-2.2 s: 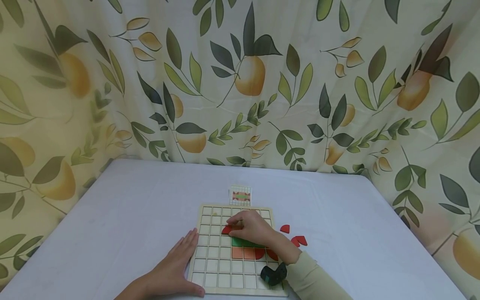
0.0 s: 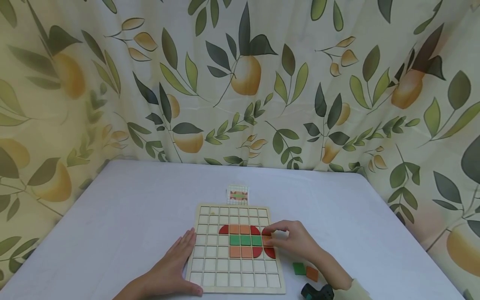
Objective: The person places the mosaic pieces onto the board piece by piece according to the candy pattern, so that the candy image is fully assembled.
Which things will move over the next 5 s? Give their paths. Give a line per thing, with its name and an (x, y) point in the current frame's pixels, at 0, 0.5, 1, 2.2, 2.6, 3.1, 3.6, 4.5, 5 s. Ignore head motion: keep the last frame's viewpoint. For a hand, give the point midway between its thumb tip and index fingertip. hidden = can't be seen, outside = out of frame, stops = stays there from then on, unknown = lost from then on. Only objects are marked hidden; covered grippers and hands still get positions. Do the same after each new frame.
green square tile: (299, 268) (299, 268) (299, 268) (294, 266) (282, 258) (270, 251) (260, 246) (241, 237) (230, 239)
right hand: (271, 235) (287, 243) (297, 258) (299, 264) (288, 258) (276, 251) (267, 246) (248, 236) (236, 238)

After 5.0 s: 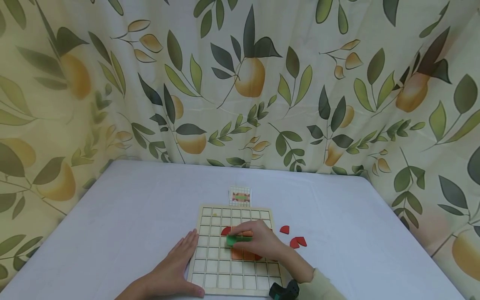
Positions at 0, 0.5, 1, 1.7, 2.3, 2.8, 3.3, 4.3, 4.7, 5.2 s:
right hand: (238, 240) (232, 240) (232, 240) (234, 239) (268, 233) (290, 230) (293, 227) stops

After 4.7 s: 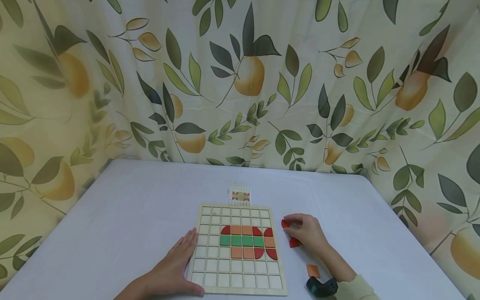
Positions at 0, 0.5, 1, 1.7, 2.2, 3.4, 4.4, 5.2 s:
red quarter-circle tile: (285, 224) (285, 224) (277, 225) (252, 233) (237, 241) (226, 251) stops
right hand: (292, 223) (294, 224) (285, 224) (259, 232) (246, 242) (233, 252) (234, 251) (275, 243)

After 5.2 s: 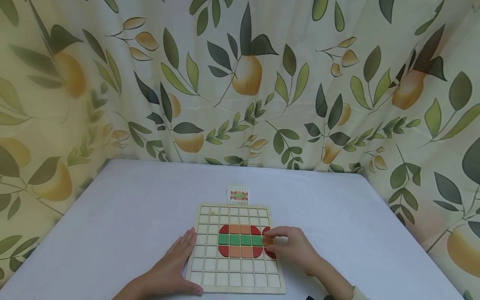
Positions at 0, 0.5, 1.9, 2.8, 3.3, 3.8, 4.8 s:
red quarter-circle tile: (299, 239) (300, 239) (300, 233) (299, 230) (300, 229) (299, 228) (263, 221)
right hand: (273, 242) (300, 238) (305, 231) (305, 229) (306, 227) (305, 227) (268, 218)

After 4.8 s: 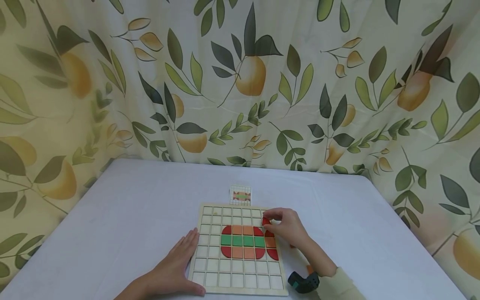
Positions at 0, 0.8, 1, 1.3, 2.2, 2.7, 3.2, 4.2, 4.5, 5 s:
red quarter-circle tile: (266, 222) (240, 223) (232, 226) (226, 227) (218, 229) stops
right hand: (270, 219) (244, 221) (237, 224) (231, 228) (227, 227) (224, 227) (223, 228) (255, 231) (271, 235) (293, 243)

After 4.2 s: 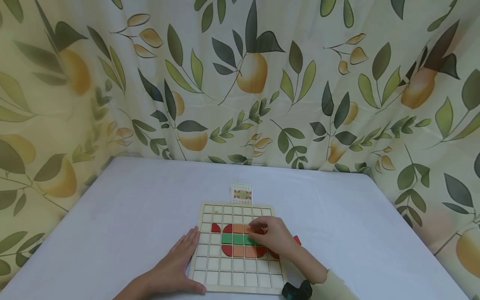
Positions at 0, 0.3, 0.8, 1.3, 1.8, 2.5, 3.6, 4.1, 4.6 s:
orange square tile: (315, 271) (315, 271) (315, 271) (315, 271) (315, 271) (315, 270) (289, 255) (270, 248) (255, 238)
right hand: (256, 230) (273, 234) (295, 242) (312, 255) (319, 266) (323, 270) (298, 255) (278, 247) (263, 236)

